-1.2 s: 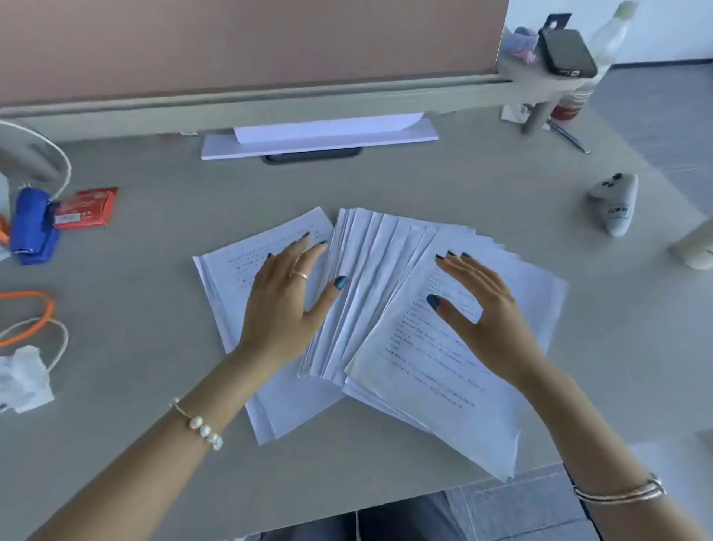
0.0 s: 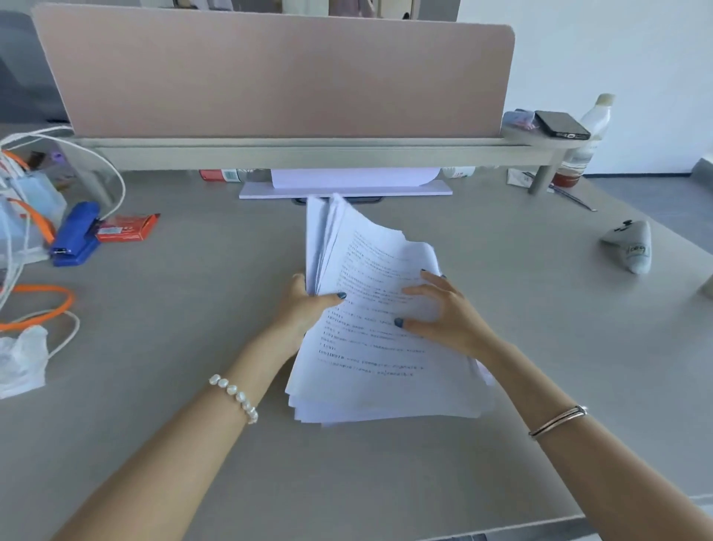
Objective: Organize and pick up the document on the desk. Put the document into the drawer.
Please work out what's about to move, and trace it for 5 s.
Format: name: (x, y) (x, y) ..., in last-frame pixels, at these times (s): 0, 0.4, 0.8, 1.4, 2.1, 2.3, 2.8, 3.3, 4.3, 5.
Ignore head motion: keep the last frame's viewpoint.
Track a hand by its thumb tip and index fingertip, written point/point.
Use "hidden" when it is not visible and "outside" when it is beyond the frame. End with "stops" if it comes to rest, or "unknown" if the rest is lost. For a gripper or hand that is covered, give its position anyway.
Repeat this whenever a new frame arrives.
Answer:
stack of printed white papers: (379, 318) (394, 235) (400, 225) (417, 222) (556, 251) outside outside outside outside outside
left hand: (345, 293)/(326, 278) (346, 236)/(340, 219) (355, 247)/(333, 212) (321, 250)/(332, 247) (426, 267)/(424, 274) (606, 334)/(609, 344) outside outside outside outside
right hand: (399, 323)/(400, 291) (437, 250)/(437, 247) (446, 252)/(461, 226) (474, 250)/(468, 254) (613, 301)/(615, 294) outside outside outside outside outside

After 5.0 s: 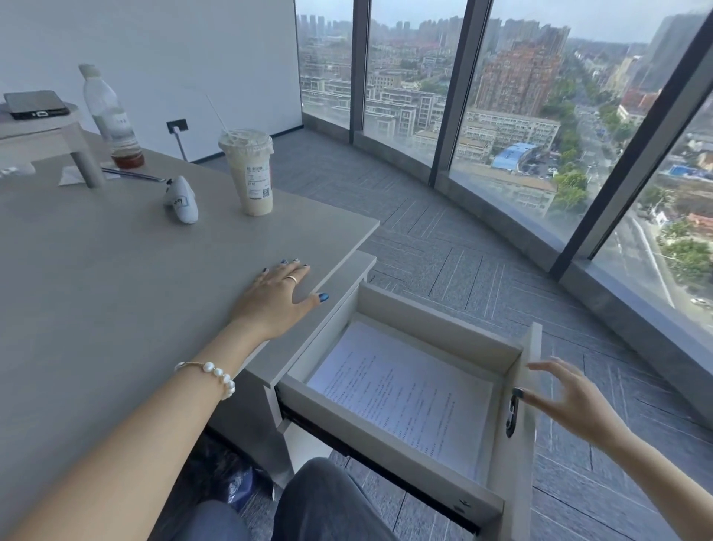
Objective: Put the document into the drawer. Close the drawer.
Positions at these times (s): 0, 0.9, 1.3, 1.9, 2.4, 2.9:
light grey desk drawer: (412, 402) (356, 371) (328, 350) (324, 342) stops
right hand: (513, 393)/(523, 371) (425, 345)/(422, 350) (372, 324)/(355, 317) (351, 321)/(334, 304) (340, 319)/(341, 305) (358, 287)/(348, 255)

